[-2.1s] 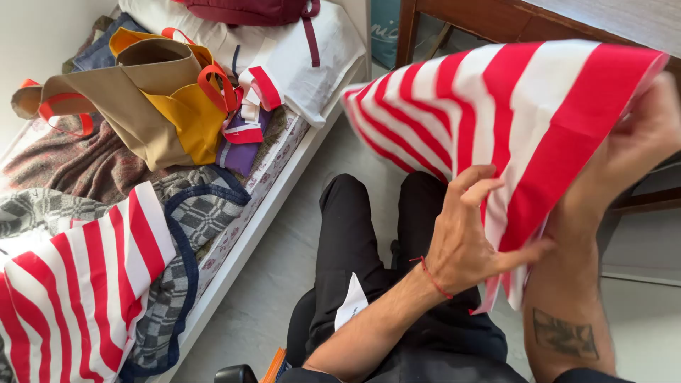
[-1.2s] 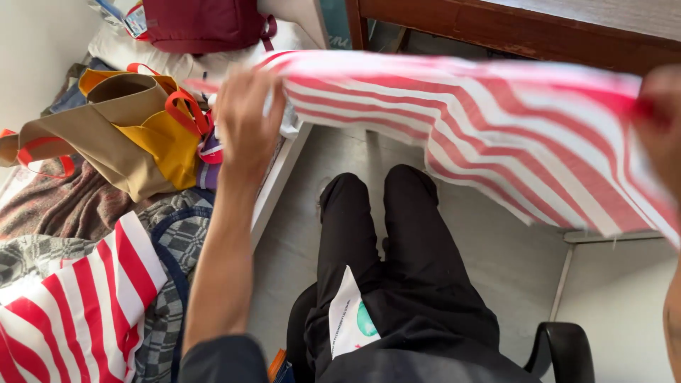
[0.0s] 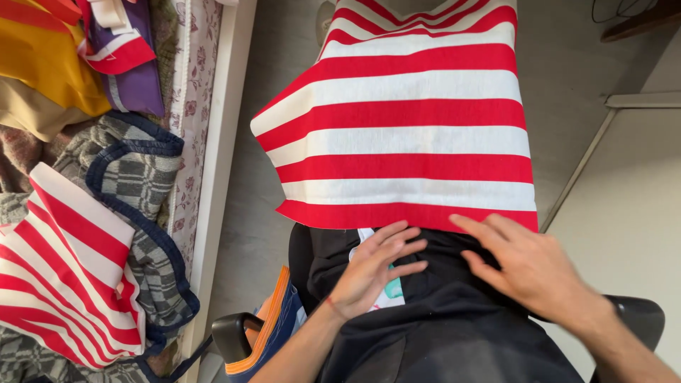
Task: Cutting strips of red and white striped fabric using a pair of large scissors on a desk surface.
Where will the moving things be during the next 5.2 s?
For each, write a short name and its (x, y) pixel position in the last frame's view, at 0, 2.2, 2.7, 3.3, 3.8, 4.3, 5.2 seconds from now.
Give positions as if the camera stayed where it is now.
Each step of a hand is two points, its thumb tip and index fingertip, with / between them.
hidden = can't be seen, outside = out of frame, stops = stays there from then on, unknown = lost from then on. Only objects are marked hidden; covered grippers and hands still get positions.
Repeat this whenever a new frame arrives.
red and white striped fabric: (404, 117) (413, 114) (419, 108) (411, 109) (417, 127) (446, 136) (452, 146)
large gold-handled scissors: hidden hidden hidden hidden (488, 316) (455, 297) (453, 290)
left hand: (403, 247)/(413, 227) (433, 233)/(427, 229) (415, 199)/(419, 211) (424, 204)/(419, 217) (435, 222)/(424, 236) (452, 238)/(446, 240) (459, 246)/(453, 247)

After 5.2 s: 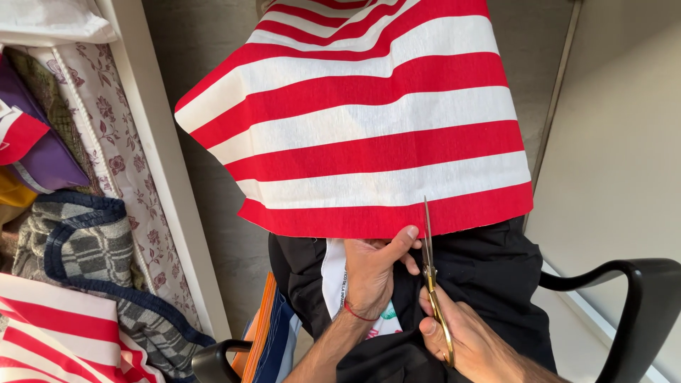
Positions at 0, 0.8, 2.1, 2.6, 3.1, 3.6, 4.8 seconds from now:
red and white striped fabric: (367, 122) (367, 120) (361, 112) (356, 112) (353, 108) stops
large gold-handled scissors: (430, 274) (430, 257) (427, 227) (427, 219) (436, 219) (426, 208) (424, 180)
left hand: (416, 229)/(411, 231) (416, 231)/(411, 232) (414, 231)/(407, 221) (413, 230)/(402, 215) (411, 224)/(412, 248) (412, 225)/(415, 243) (412, 228)/(414, 240)
right hand: (421, 315)/(426, 323) (425, 304)/(433, 314) (417, 272)/(413, 278) (415, 262)/(428, 275) (442, 254)/(448, 289) (414, 249)/(426, 264) (412, 217)/(421, 233)

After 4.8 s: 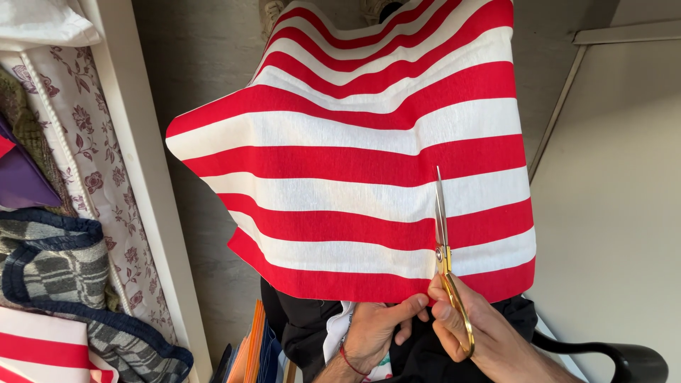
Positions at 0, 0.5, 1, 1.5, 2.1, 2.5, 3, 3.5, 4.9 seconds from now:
red and white striped fabric: (367, 160) (368, 158) (369, 159) (372, 160) (372, 161) (375, 156) (388, 161) (389, 198) (384, 207)
large gold-handled scissors: (444, 256) (443, 237) (445, 220) (445, 207) (445, 196) (488, 274) (538, 301) (536, 328) (425, 316)
left hand: (423, 296)/(424, 308) (425, 297)/(424, 302) (426, 296)/(423, 307) (423, 296)/(426, 305) (424, 294)/(424, 300) (422, 323)/(421, 322) (250, 260)/(269, 236) (237, 312)/(228, 308) outside
right hand: (431, 299)/(434, 309) (434, 281)/(445, 301) (439, 261)/(441, 282) (441, 248)/(447, 269) (437, 239)/(449, 261) (480, 336)/(483, 316) (515, 303)/(552, 302) (552, 309)/(586, 312) (433, 343)/(442, 377)

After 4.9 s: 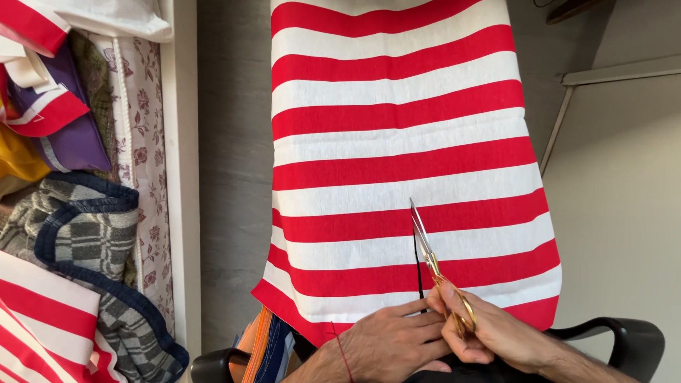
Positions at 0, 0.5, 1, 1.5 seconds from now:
large gold-handled scissors: (432, 264) (418, 236) (416, 229) (415, 211)
left hand: (452, 369)/(462, 338) (439, 362)/(463, 341) (435, 364)/(461, 343) (428, 360)/(458, 340)
right hand: (440, 283)/(447, 323) (410, 265)/(408, 288) (408, 257)/(412, 281) (410, 237)/(410, 261)

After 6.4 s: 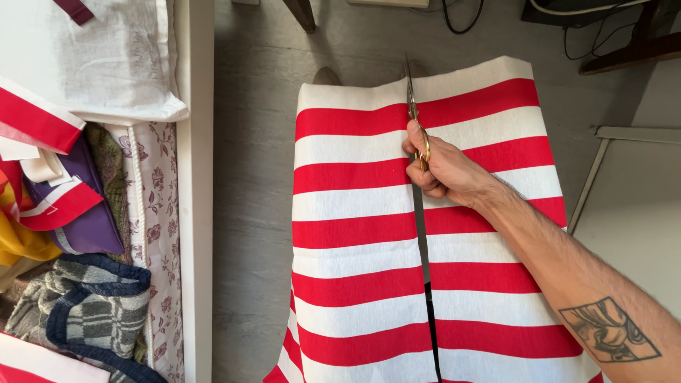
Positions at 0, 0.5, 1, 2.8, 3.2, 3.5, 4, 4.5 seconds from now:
red and white striped fabric: hidden (502, 249) (502, 249) (439, 274) (482, 238) (618, 78) hidden hidden
red and white striped fabric offcut: hidden (343, 260) (346, 313) hidden hidden outside stops
large gold-handled scissors: (413, 113) (445, 80) (611, 258) hidden hidden hidden hidden hidden
right hand: (413, 120)/(407, 151) (455, 92)/(437, 128) (581, 320)/(600, 317) unknown

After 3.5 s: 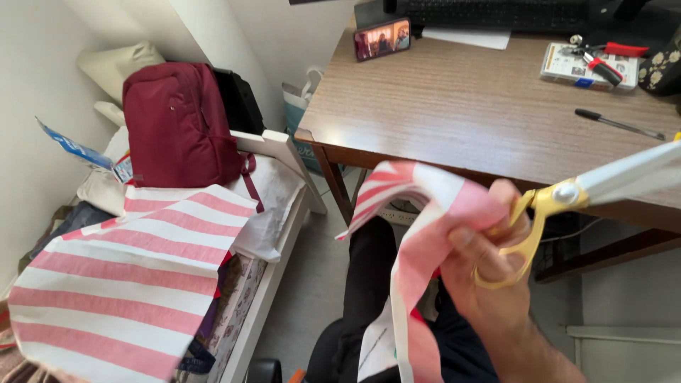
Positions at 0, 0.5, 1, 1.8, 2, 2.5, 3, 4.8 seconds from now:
red and white striped fabric: (426, 234) (481, 181) (518, 122) (405, 208) (403, 213) (424, 214) (440, 231) (468, 216)
large gold-handled scissors: (566, 195) outside (633, 168) (581, 167) (600, 214) (635, 217) (645, 225) outside
right hand: (455, 232)/(489, 225) (613, 150)/(630, 126) outside (544, 171)/(574, 174) (563, 212)/(586, 224) (570, 219)/(594, 227) (563, 223)/(615, 213) (649, 178)/(668, 182)

